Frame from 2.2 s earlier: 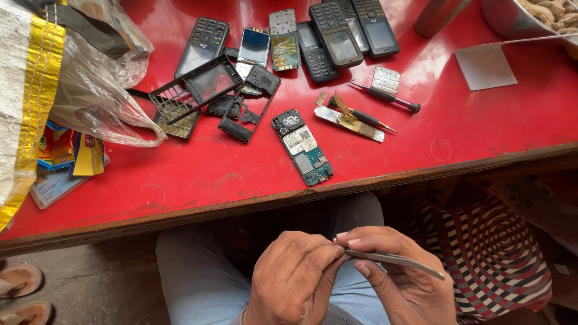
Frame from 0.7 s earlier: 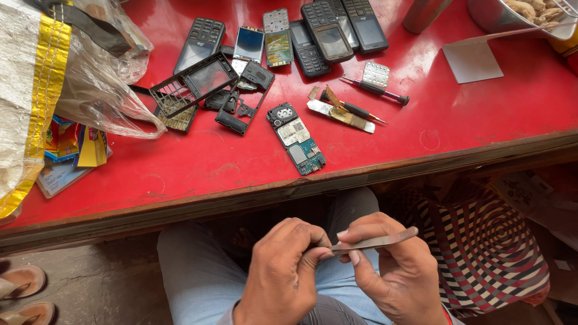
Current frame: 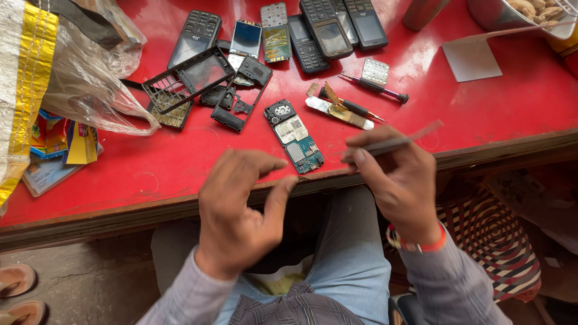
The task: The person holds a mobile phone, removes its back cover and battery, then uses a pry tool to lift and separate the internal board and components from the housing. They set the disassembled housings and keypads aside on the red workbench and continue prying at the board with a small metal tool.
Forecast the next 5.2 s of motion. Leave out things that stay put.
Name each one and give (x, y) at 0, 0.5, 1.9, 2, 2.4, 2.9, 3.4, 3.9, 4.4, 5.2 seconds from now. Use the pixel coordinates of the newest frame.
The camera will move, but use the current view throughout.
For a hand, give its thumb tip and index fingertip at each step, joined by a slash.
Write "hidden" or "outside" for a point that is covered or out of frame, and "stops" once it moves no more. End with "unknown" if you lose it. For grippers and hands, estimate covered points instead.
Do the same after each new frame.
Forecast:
metal tweezers: (393, 143) (357, 125) (358, 127) (358, 128) (359, 127) (359, 127) (358, 129) (356, 129) (349, 127) (337, 126)
left hand: (288, 177)/(276, 165) (287, 164)/(292, 142) (285, 166)/(291, 146) stops
right hand: (359, 152)/(355, 143) (332, 143)/(331, 132) (332, 141)/(331, 132) (332, 140)/(331, 132) (333, 140)/(332, 132) (332, 139)/(331, 131) (333, 140)/(329, 134) (330, 146)/(326, 139) (328, 149)/(321, 140) (322, 147)/(313, 139)

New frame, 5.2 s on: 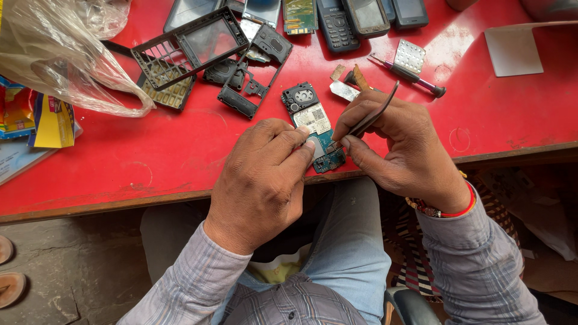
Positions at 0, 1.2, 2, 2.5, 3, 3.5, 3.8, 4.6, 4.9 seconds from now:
metal tweezers: (366, 122) (366, 119) (366, 118) (367, 116) (369, 117) (370, 115) (371, 115) (413, 120) (398, 122)
right hand: (345, 144)/(337, 136) (344, 143)/(338, 134) (344, 142)/(338, 134) (345, 139)/(341, 131) (347, 139)/(344, 131) (349, 134)/(345, 125) (351, 130)/(347, 124) (375, 133)/(373, 129) (361, 135)/(361, 128)

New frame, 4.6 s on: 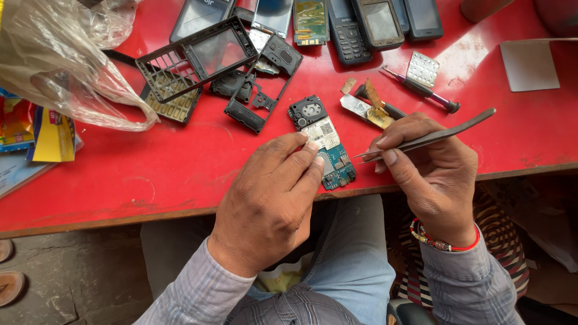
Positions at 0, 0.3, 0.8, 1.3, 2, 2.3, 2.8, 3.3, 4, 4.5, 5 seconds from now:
metal tweezers: (426, 139) (411, 140) (405, 144) (401, 141) (397, 137) (387, 133) (373, 134) (361, 129) (365, 131) (372, 127) (421, 178)
left hand: (308, 189)/(318, 157) (312, 182)/(318, 155) (313, 179)/(318, 154) (314, 179)/(317, 157) (313, 178)/(318, 156) (310, 183)/(318, 155) (308, 184)/(320, 159) (305, 182)/(319, 161) (308, 182)/(320, 161) (310, 182)/(320, 161) (326, 190)/(321, 163)
right hand: (386, 150)/(384, 146) (371, 151)/(372, 145) (367, 157)/(367, 149) (364, 157)/(365, 146) (362, 157)/(356, 137) (358, 154)/(348, 132) (351, 153)/(342, 125) (346, 151)/(331, 116) (347, 149)/(338, 128) (355, 146)/(346, 125) (392, 173)/(394, 160)

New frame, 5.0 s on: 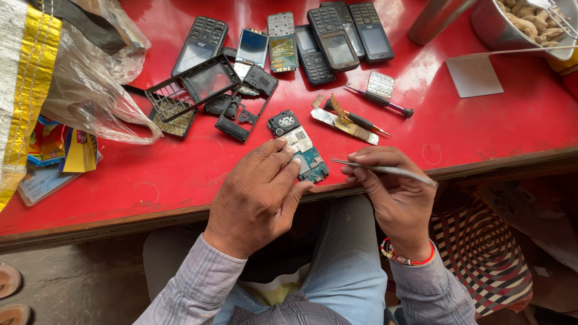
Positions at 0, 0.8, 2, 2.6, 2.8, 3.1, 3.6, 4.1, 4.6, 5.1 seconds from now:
metal tweezers: (384, 170) (373, 178) (370, 178) stops
right hand: (360, 169)/(360, 157) (347, 173)/(349, 166) (343, 172)/(347, 165) stops

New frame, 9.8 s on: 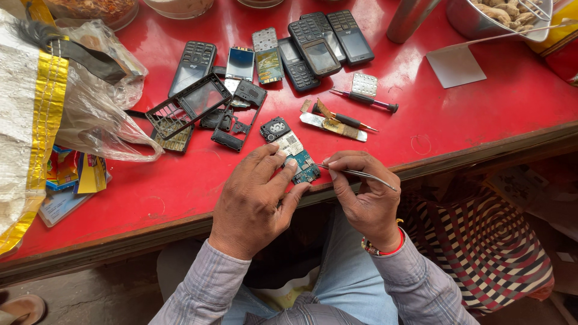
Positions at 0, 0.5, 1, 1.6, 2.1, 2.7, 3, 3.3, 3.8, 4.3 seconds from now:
metal tweezers: (357, 172) (358, 173) (358, 174) (374, 165) (363, 160) (358, 167) (358, 167) (356, 168) (358, 164) (354, 167)
left hand: (303, 188)/(293, 164) (304, 188)/(293, 164) (303, 189)/(293, 164) (302, 188)/(293, 162) (291, 182)/(291, 153) stops
right hand: (332, 171)/(333, 163) (332, 173)/(335, 166) (332, 171)/(335, 164) (352, 167)/(354, 160) (342, 169)/(345, 160) (337, 176)/(339, 168) stops

